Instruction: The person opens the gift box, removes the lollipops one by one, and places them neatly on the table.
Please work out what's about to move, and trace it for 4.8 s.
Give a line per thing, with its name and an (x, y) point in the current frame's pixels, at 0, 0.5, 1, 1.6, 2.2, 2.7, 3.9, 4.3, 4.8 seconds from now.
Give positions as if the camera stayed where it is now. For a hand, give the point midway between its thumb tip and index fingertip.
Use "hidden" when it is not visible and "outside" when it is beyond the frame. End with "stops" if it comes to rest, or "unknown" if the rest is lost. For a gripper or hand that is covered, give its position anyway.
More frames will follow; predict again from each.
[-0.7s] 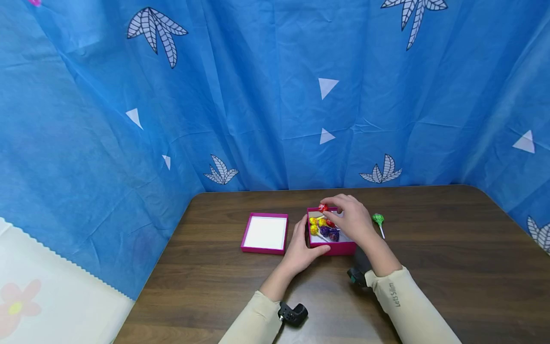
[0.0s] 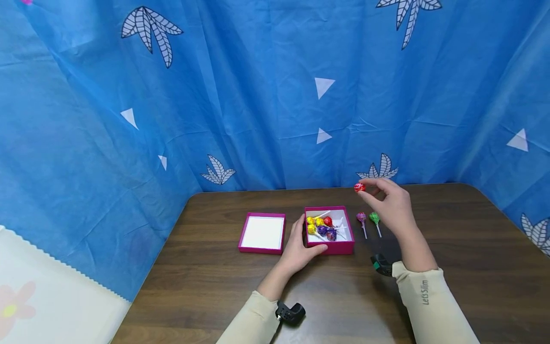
red lollipop: (360, 188) (376, 191) (383, 202) (386, 212) (388, 216) stops
right hand: (360, 188) (377, 188) (386, 199) (389, 211) (390, 216) (390, 216) (395, 187) (358, 192) (330, 214)

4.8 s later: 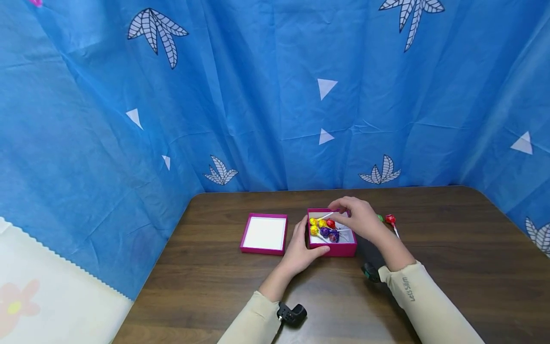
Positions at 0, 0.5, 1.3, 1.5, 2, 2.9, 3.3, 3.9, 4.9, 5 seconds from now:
purple lollipop: (325, 232) (325, 232) (325, 232) (325, 232) (325, 232) (324, 230) (325, 228) (326, 218) (364, 207) (368, 207)
right hand: (331, 215) (325, 230) (322, 234) (322, 235) (322, 235) (322, 235) (321, 233) (324, 221) (365, 209) (370, 208)

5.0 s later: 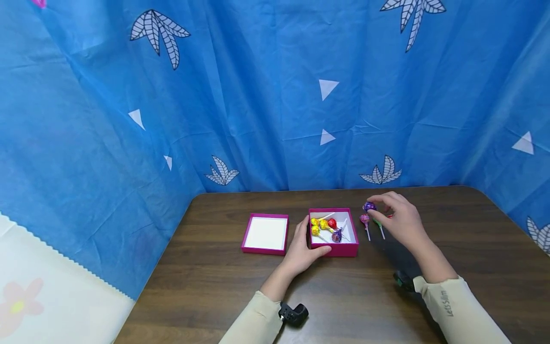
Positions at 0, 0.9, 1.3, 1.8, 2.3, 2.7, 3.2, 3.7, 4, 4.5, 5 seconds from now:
purple lollipop: (370, 207) (400, 209) (405, 216) (406, 219) stops
right hand: (371, 208) (406, 208) (410, 213) (412, 217) (412, 218) (411, 218) (410, 218) (414, 212) (408, 205) (372, 210) (341, 226)

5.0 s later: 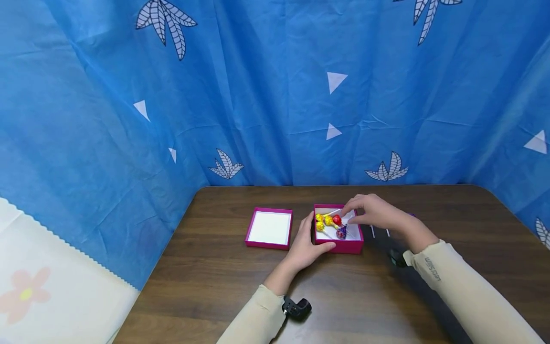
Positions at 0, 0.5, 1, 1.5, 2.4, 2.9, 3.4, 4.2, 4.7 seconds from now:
purple lollipop: (341, 233) (341, 233) (340, 230) (340, 229) (338, 220) (353, 206) (391, 197) (425, 203) (427, 217)
right hand: (346, 222) (341, 233) (336, 237) (336, 239) (334, 222) (353, 209) (392, 197) (431, 200) (433, 212)

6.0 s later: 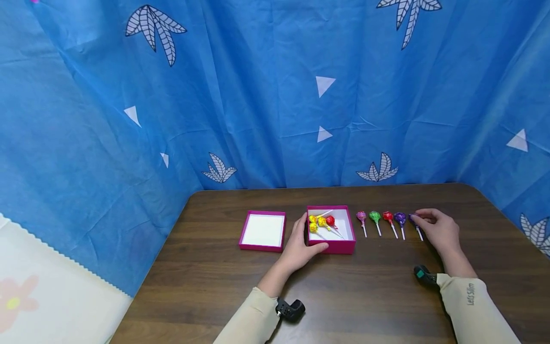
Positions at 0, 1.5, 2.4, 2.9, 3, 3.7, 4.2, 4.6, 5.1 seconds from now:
right hand: (419, 215) (426, 203) (364, 196) (332, 215) (328, 217) (316, 229) stops

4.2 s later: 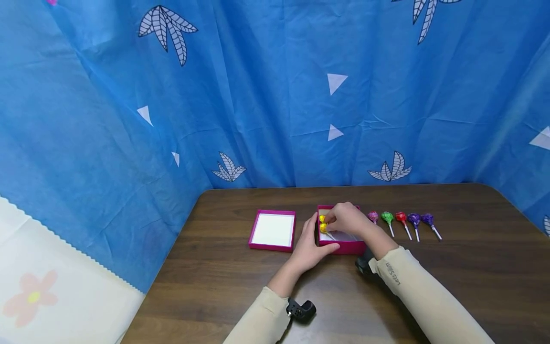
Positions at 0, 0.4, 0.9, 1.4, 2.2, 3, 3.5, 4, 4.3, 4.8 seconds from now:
yellow lollipop: (323, 227) (323, 227) (323, 228) (324, 228) (338, 212) (396, 221) (430, 238) (446, 248) stops
right hand: (324, 229) (325, 230) (325, 230) (325, 231) (341, 214) (402, 222) (439, 240) (454, 248) stops

